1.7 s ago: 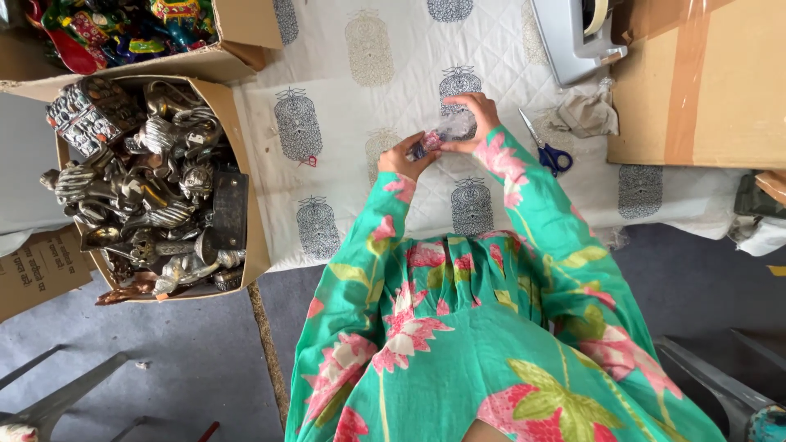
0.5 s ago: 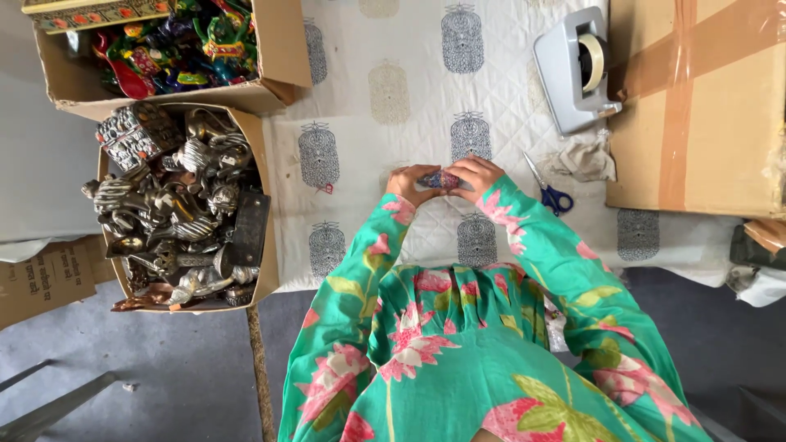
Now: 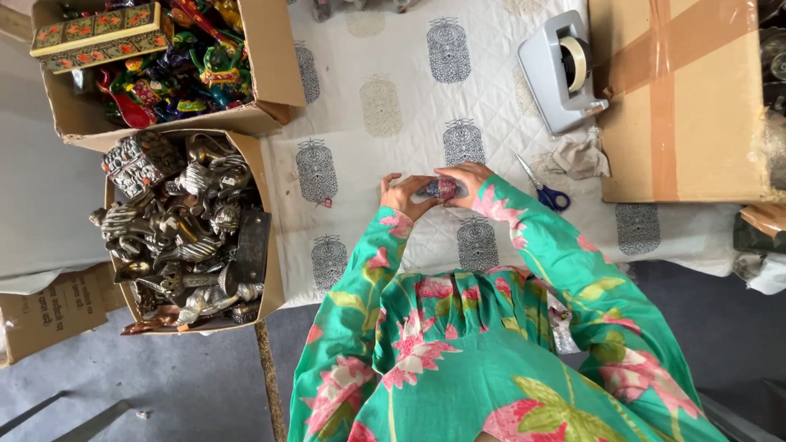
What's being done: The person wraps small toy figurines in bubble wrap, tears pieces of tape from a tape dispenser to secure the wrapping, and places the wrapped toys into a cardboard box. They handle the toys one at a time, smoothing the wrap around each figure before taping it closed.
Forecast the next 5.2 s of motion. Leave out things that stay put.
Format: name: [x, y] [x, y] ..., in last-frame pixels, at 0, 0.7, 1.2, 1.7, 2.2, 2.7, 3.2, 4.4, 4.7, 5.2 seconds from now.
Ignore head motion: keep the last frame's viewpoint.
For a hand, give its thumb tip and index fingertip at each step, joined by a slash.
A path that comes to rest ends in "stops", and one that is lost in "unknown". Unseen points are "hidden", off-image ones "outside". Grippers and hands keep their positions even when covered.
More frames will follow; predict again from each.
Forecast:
small pink and blue figurine in bubble wrap: [442, 188] [443, 194] [419, 182] [439, 173] [450, 160] [448, 169] [444, 167] [419, 194] [413, 193] [410, 195]
left hand: [441, 203]/[432, 182] [440, 208]/[432, 187] [426, 197]/[412, 178] [433, 203]/[429, 186] [415, 187]/[406, 175] [387, 187]/[395, 184] [432, 198]/[405, 183] [409, 185]/[404, 182] [362, 177]/[373, 167] [412, 183]/[413, 180]
right hand: [446, 205]/[435, 170] [441, 216]/[439, 188] [433, 206]/[448, 155] [439, 178]/[447, 184] [448, 170]/[453, 163] [457, 165]/[462, 156] [456, 166]/[459, 154] [423, 207]/[426, 182] [426, 203]/[429, 184] [431, 195]/[430, 188]

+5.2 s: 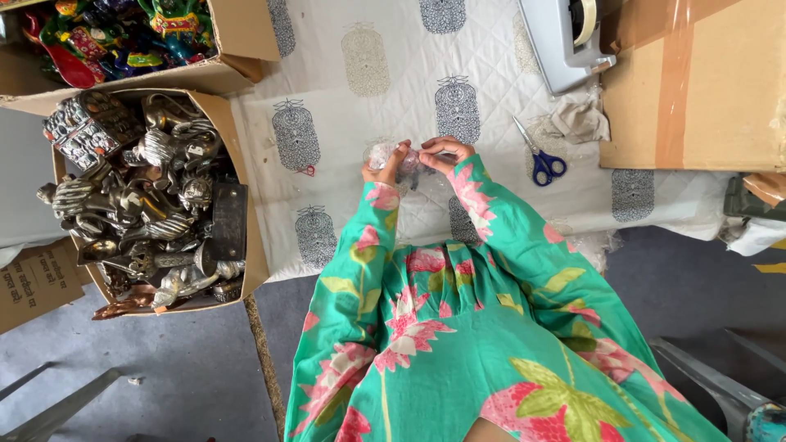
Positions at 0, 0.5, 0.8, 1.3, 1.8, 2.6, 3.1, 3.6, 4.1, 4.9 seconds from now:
small pink and blue figurine in bubble wrap: [400, 161] [403, 163] [405, 165] [406, 162] [407, 155] [428, 168] [420, 165] [420, 162] [418, 161] [428, 178]
left hand: [402, 148]/[403, 143] [402, 148]/[404, 146] [404, 151]/[407, 149] [405, 148]/[409, 147] [421, 153]/[416, 145] [414, 152]/[414, 146] [413, 152]/[412, 145] [412, 149]/[411, 143] [412, 148]/[411, 142] [426, 162]/[427, 157]
right hand: [423, 160]/[422, 152] [422, 154]/[423, 155] [425, 156]/[425, 144] [420, 158]/[420, 153] [430, 153]/[429, 148] [599, 79]/[605, 80] [594, 75]/[596, 76] [594, 92]/[614, 95] [589, 101]/[608, 107] [474, 156]/[485, 144]

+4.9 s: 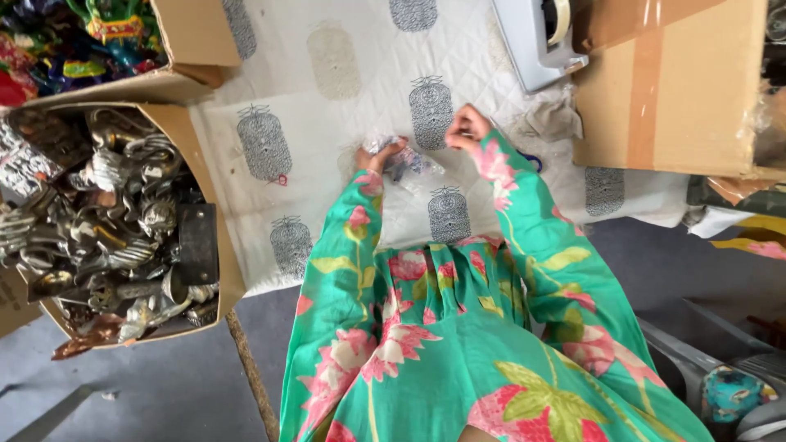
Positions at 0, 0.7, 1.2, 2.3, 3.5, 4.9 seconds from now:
left hand: [400, 145]/[401, 140] [400, 149]/[398, 144] [400, 151]/[399, 146] [400, 151]/[401, 144] [345, 135]/[347, 125] [386, 150]/[388, 137]
right hand: [449, 137]/[459, 124] [407, 151]/[414, 137] [408, 158]/[418, 138] [415, 172]/[420, 156] [410, 160]/[412, 143] [399, 172]/[399, 157]

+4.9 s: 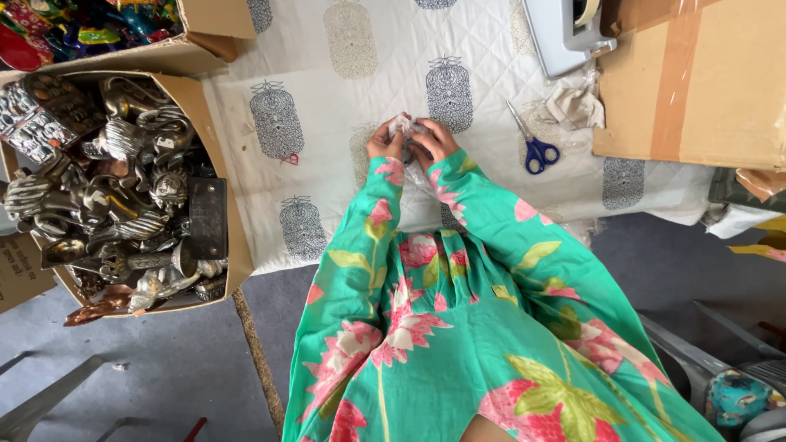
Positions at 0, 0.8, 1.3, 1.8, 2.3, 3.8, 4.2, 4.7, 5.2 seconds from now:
left hand: [401, 129]/[403, 116] [432, 156]/[406, 108] [449, 173]/[385, 119] [415, 133]/[411, 119] [417, 137]/[409, 119] [414, 133]/[403, 119] stops
right hand: [413, 150]/[413, 134] [411, 145]/[428, 119] [422, 146]/[414, 127] [421, 142]/[421, 136] [421, 142]/[423, 135] [612, 44]/[621, 35] [583, 52]/[588, 52] [596, 44]/[608, 34] [602, 63]/[622, 68]

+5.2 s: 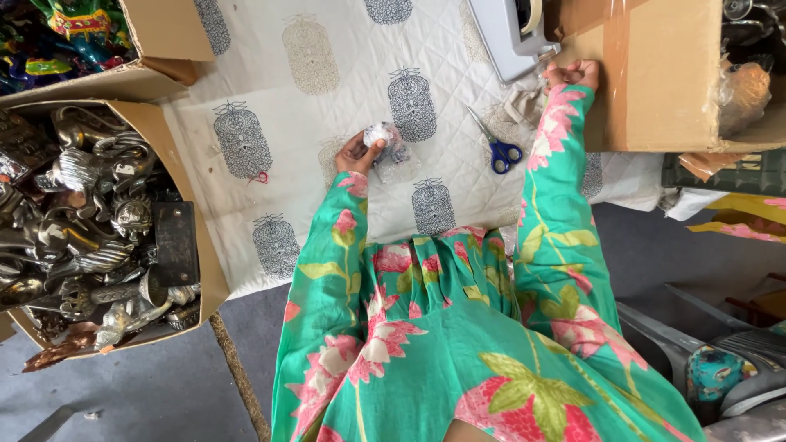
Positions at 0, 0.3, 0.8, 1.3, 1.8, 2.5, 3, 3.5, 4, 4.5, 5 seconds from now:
small pink and blue figurine in bubble wrap: [386, 141] [384, 142] [385, 138] [382, 137] [381, 135] [381, 137] [380, 135] [373, 128] [384, 124] [383, 130] [376, 134]
left hand: [381, 141]/[371, 130] [381, 142]/[370, 131] [380, 137]/[370, 125] [381, 140]/[373, 126] [384, 141]/[374, 126] [385, 142]/[374, 128] [377, 138]/[367, 127] [348, 127]/[349, 123] [363, 137]/[345, 116] [386, 137]/[374, 130] [373, 123]/[371, 121]
right hand: [554, 62]/[573, 65] [550, 69]/[570, 72] [534, 68]/[557, 66] [405, 132]/[421, 125] [391, 136]/[405, 131] [389, 136]/[414, 143] [393, 139]/[411, 142] [427, 118]/[438, 102] [395, 134]/[393, 120] [394, 138]/[397, 120] [392, 140]/[397, 131]

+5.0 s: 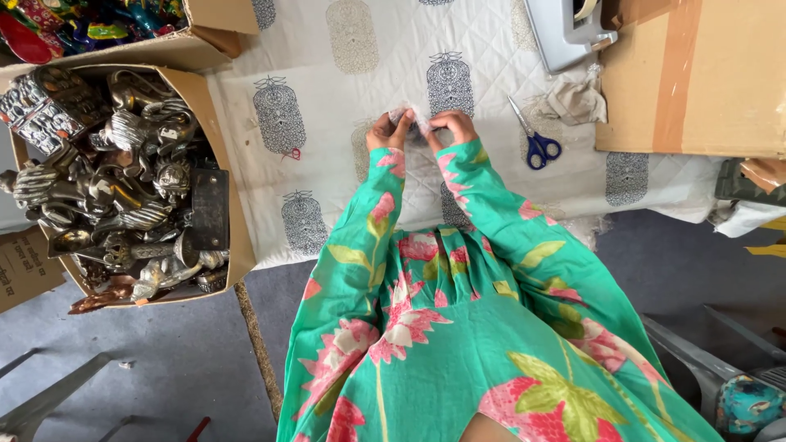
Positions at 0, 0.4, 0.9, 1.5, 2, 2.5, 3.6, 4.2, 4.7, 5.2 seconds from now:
small pink and blue figurine in bubble wrap: [411, 124] [412, 126] [418, 128] [424, 130] [424, 133] [433, 140] [431, 140] [420, 146] stops
left hand: [409, 113]/[407, 111] [406, 112]/[402, 108] [416, 121]/[414, 107] [411, 129]/[419, 118] [418, 129]/[421, 121] [427, 127]/[427, 119] [427, 129]/[432, 118] [420, 126]/[417, 121] stops
right hand: [428, 131]/[434, 123] [416, 149]/[409, 138] [427, 143]/[420, 134] [431, 130]/[420, 109] [432, 125]/[432, 120] [451, 113]/[449, 111] [398, 179]/[401, 179] outside outside [751, 139]/outside

